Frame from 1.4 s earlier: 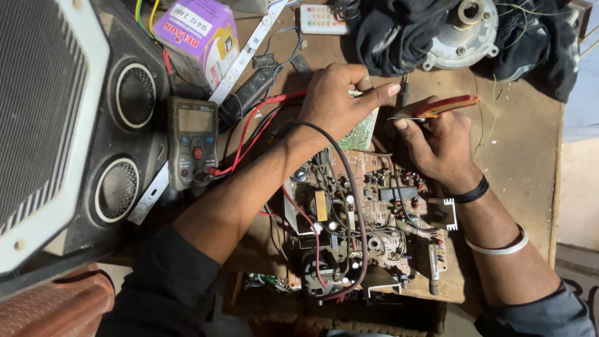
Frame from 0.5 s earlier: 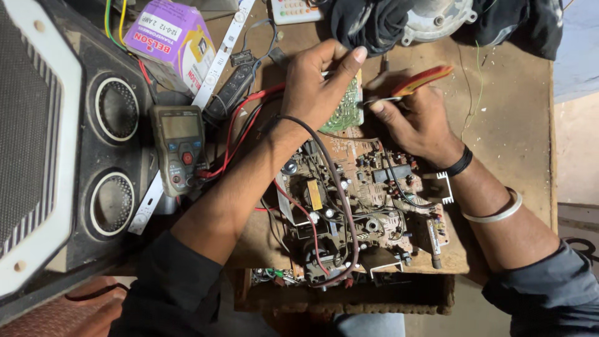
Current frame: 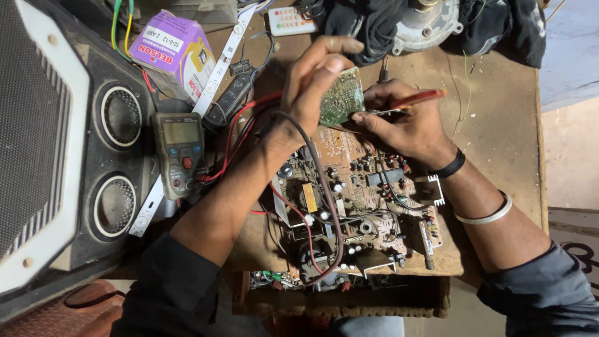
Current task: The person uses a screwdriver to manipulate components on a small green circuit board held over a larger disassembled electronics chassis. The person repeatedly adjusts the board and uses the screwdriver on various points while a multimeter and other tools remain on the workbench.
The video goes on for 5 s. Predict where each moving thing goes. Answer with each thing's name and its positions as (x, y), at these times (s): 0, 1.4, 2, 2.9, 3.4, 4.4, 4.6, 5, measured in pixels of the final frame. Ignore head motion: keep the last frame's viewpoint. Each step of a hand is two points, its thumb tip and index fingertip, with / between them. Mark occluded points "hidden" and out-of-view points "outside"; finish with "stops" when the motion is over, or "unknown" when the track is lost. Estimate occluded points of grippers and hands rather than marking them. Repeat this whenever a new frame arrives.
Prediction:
small green circuit board: (341, 97) (323, 92) (322, 100) (327, 101) (324, 100) (358, 104) (353, 95) (326, 106)
red and yellow handled tool: (410, 100) (382, 76) (374, 99) (361, 138) (352, 153) (381, 165) (377, 169) (375, 139)
left hand: (323, 60)/(351, 46) (312, 59)/(321, 63) (308, 69)/(313, 73) (329, 72)/(321, 71) (314, 60)/(319, 64) (358, 87)/(375, 91) (353, 76)/(372, 77) (312, 51)/(342, 78)
right hand: (358, 119)/(369, 99) (421, 85)/(423, 77) unknown

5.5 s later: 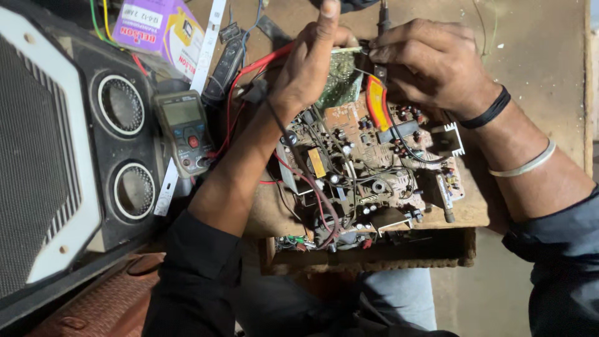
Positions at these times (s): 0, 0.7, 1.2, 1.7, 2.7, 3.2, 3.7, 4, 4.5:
red and yellow handled tool: (376, 97) (409, 26) (394, 74) (399, 79) (398, 72) (398, 67) (399, 59) (403, 57) (424, 33)
left hand: (323, 11)/(351, 49) (329, 16)/(359, 59) (334, 14)/(343, 64) (328, 11)/(349, 65) outside/(356, 58) (315, 1)/(352, 61) outside/(355, 53) outside/(355, 56) outside/(358, 56)
right hand: (390, 68)/(387, 57) (390, 55)/(394, 39) (387, 67)/(367, 46) (389, 64)/(368, 37) (388, 80)/(376, 35) (390, 71)/(377, 30) (395, 66)/(382, 32) (396, 60)/(384, 26) (403, 44)/(396, 21)

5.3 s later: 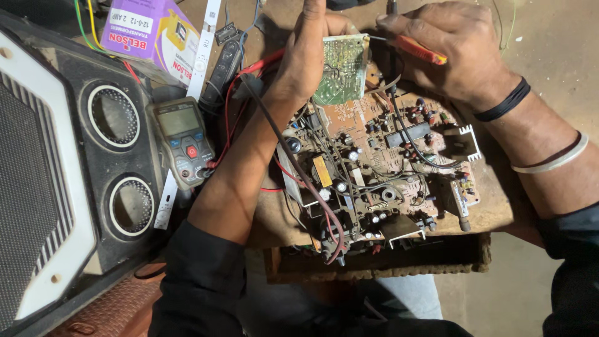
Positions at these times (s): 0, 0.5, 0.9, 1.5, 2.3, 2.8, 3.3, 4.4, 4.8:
red and yellow handled tool: (414, 49) (414, 45) (417, 48) (414, 45) (406, 49) (407, 49) (402, 56) (412, 27) (409, 30)
left hand: outside/(357, 52) outside/(358, 48) outside/(358, 44) outside/(350, 54) outside/(354, 57) outside/(352, 56) outside/(353, 56) (315, 7)/(346, 37) (321, 7)/(351, 35)
right hand: (409, 47)/(393, 23) (402, 46)/(390, 21) (412, 50)/(391, 20) (399, 53)/(381, 26) (397, 60)/(377, 31) (395, 55)/(375, 31) (387, 58)/(373, 36) (386, 51)/(385, 40) (383, 49)/(382, 38)

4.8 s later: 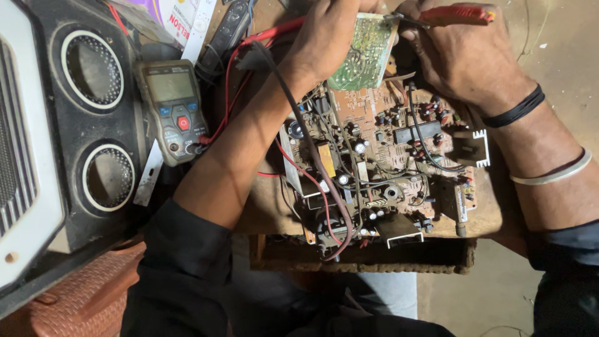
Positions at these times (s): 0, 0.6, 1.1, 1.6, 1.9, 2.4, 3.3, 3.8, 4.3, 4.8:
red and yellow handled tool: (446, 17) (445, 20) (444, 22) (444, 22) (444, 18) (445, 14) (438, 20) (441, 18) (441, 5) (440, 5)
left hand: outside/(379, 16) outside/(372, 14) outside/(378, 27) outside/(378, 29) outside/(380, 23) outside/(382, 20) outside/(382, 19) outside/(381, 32) outside/(357, 32) outside/(358, 27)
right hand: (413, 35)/(414, 22) (406, 35)/(415, 28) (416, 34)/(419, 30) (418, 37)/(414, 23) (414, 35)/(416, 21) (415, 34)/(412, 19) (415, 37)/(408, 18) (410, 37)/(403, 14) (409, 26)/(406, 7) (404, 28)/(411, 18)

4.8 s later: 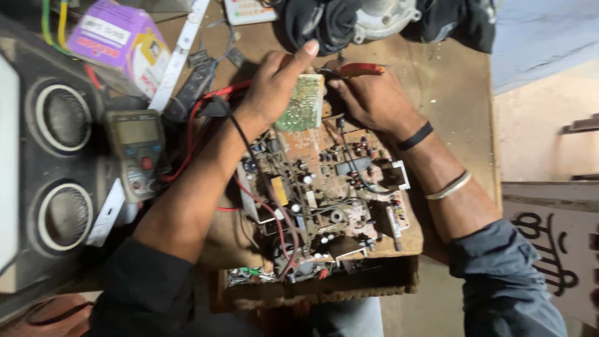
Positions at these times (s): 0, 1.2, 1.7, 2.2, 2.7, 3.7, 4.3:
small green circuit board: (303, 103) (293, 98) (289, 92) (293, 93) (298, 96) (295, 94) (299, 98)
red and yellow handled tool: (356, 70) (350, 62) (348, 57) (356, 56) (350, 54) (362, 81) (358, 81)
left hand: (309, 47)/(299, 85) (282, 59)/(292, 62) (283, 57)/(294, 60) (292, 59)/(298, 70) (299, 64)/(305, 80) (296, 62)/(306, 68) (312, 67)/(310, 77)
right hand: (333, 86)/(338, 79) (346, 78)/(340, 59) (347, 75)/(340, 54) (349, 82)/(347, 75) (344, 83)/(345, 75) (356, 83)/(349, 57) (351, 84)/(350, 71)

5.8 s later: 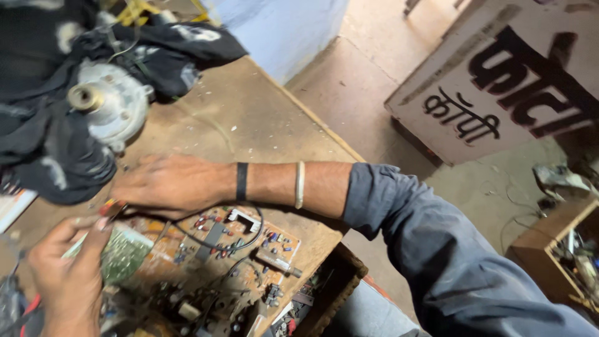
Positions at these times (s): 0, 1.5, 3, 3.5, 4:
small green circuit board: (118, 253) (133, 235) (122, 239) (119, 241) (115, 239)
red and yellow handled tool: (112, 208) (122, 194) (119, 184) (115, 186) (109, 198)
left hand: (106, 223)/(106, 225) (82, 212)/(107, 212) (62, 215)/(82, 211) (65, 217)/(85, 211) (64, 217)/(88, 212)
right hand: (132, 222)/(113, 207) (128, 212)/(110, 208) (124, 205)/(111, 204) (124, 201)/(109, 202) (110, 205)/(103, 209)

